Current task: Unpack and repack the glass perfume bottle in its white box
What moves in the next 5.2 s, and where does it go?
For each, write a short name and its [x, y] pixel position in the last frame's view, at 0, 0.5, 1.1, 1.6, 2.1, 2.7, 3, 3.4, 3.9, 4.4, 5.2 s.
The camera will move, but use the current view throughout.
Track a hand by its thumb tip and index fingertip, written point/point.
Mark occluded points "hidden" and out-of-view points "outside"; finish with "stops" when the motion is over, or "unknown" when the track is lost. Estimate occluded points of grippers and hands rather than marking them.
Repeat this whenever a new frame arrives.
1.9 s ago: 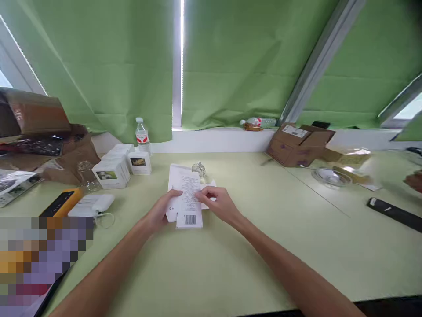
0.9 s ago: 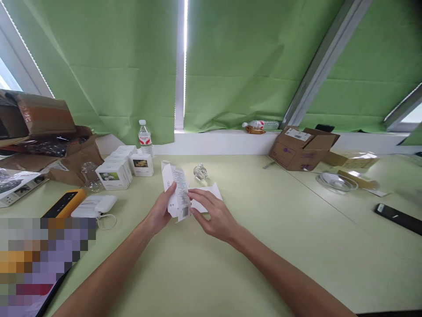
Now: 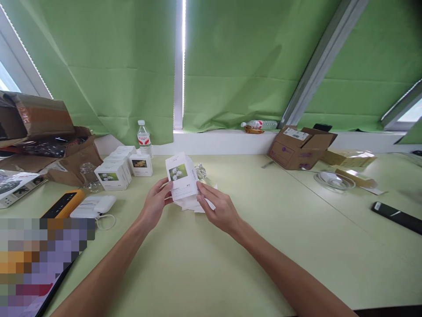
white printed perfume box: [183, 180] [184, 182] [183, 185] [184, 187] [189, 186] [190, 187] [193, 186] [192, 186] stops
left hand: [173, 183]/[175, 179] [175, 184]/[176, 182] [176, 183]/[168, 169] [174, 182]/[178, 174] [178, 186]/[179, 174] [178, 185]/[179, 173] [188, 202]/[181, 172] [188, 201]/[182, 174] [185, 196]/[182, 176] stops

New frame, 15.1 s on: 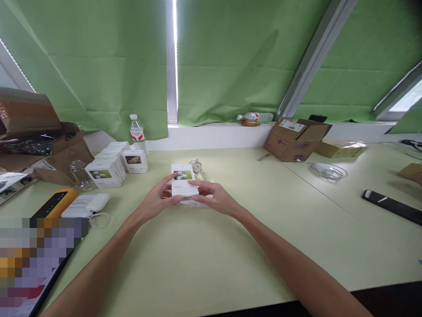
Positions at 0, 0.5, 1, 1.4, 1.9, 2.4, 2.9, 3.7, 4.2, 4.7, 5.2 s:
white printed perfume box: [184, 182] [184, 182] [184, 182] [184, 183] [184, 183] [184, 182] [184, 182] [183, 183] [183, 183] [185, 187] [187, 193]
left hand: [181, 195]/[178, 173] [181, 195]/[178, 174] [182, 195]/[179, 174] [181, 193]/[178, 174] [179, 188]/[180, 174] [179, 188]/[175, 171] [179, 190]/[174, 173] [179, 190]/[174, 175] [178, 190]/[175, 175] [182, 190]/[185, 184] [185, 191]/[189, 184]
right hand: [196, 198]/[190, 183] [196, 198]/[190, 183] [196, 197]/[190, 184] [196, 197]/[190, 184] [196, 197]/[190, 184] [195, 198]/[191, 178] [195, 200]/[195, 174] [192, 202]/[196, 174] [194, 199]/[192, 177] [194, 197]/[189, 188] [197, 192]/[194, 201]

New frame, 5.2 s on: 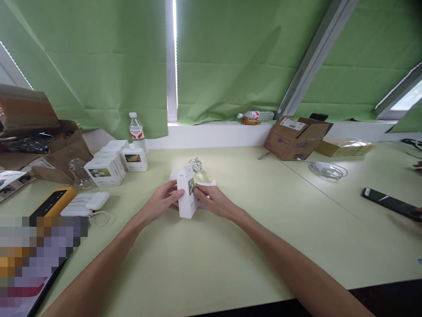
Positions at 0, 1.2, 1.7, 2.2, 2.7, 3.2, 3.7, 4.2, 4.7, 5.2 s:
white printed perfume box: [187, 192] [184, 192] [182, 193] [185, 197] [190, 198] [164, 176] [157, 190] [163, 187] stops
white cardboard insert: [204, 194] [204, 194] [204, 194] [204, 194] [204, 194] [194, 200] [199, 202] [201, 203] [201, 200] [185, 181]
left hand: [185, 190]/[188, 182] [182, 188]/[182, 191] [182, 190]/[182, 187] [186, 195]/[186, 191] [184, 194]/[186, 192] [155, 173]/[159, 170] [153, 181]/[149, 181] [182, 192]/[171, 204] [191, 204]/[183, 213] [175, 182]/[175, 184]
right hand: [196, 190]/[194, 200] [194, 193]/[190, 200] [195, 190]/[188, 190] [198, 184]/[193, 193] [202, 178]/[195, 192] [198, 191]/[195, 198] [204, 193]/[211, 202] [205, 193]/[211, 202] [205, 190]/[204, 197] [207, 181]/[209, 171]

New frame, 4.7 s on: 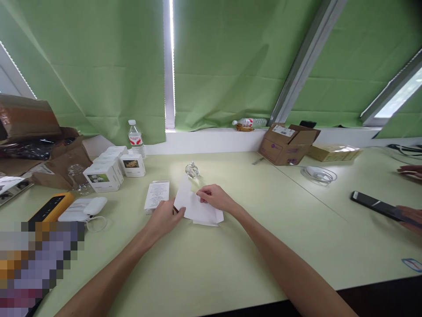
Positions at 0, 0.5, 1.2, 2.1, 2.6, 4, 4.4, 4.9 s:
white cardboard insert: [196, 204] [181, 186] [184, 188] [174, 188] [183, 191] stops
left hand: [187, 209]/[179, 217] [171, 187]/[171, 189] [180, 193]/[178, 193] [176, 193]/[175, 196] [171, 204]/[181, 193] [177, 196]/[183, 206] [178, 194]/[178, 209] [180, 196]/[180, 208]
right hand: [200, 194]/[200, 201] [203, 186]/[205, 176] [201, 187]/[202, 193] [193, 191]/[200, 203] [192, 196]/[201, 205] [194, 191]/[204, 202] stops

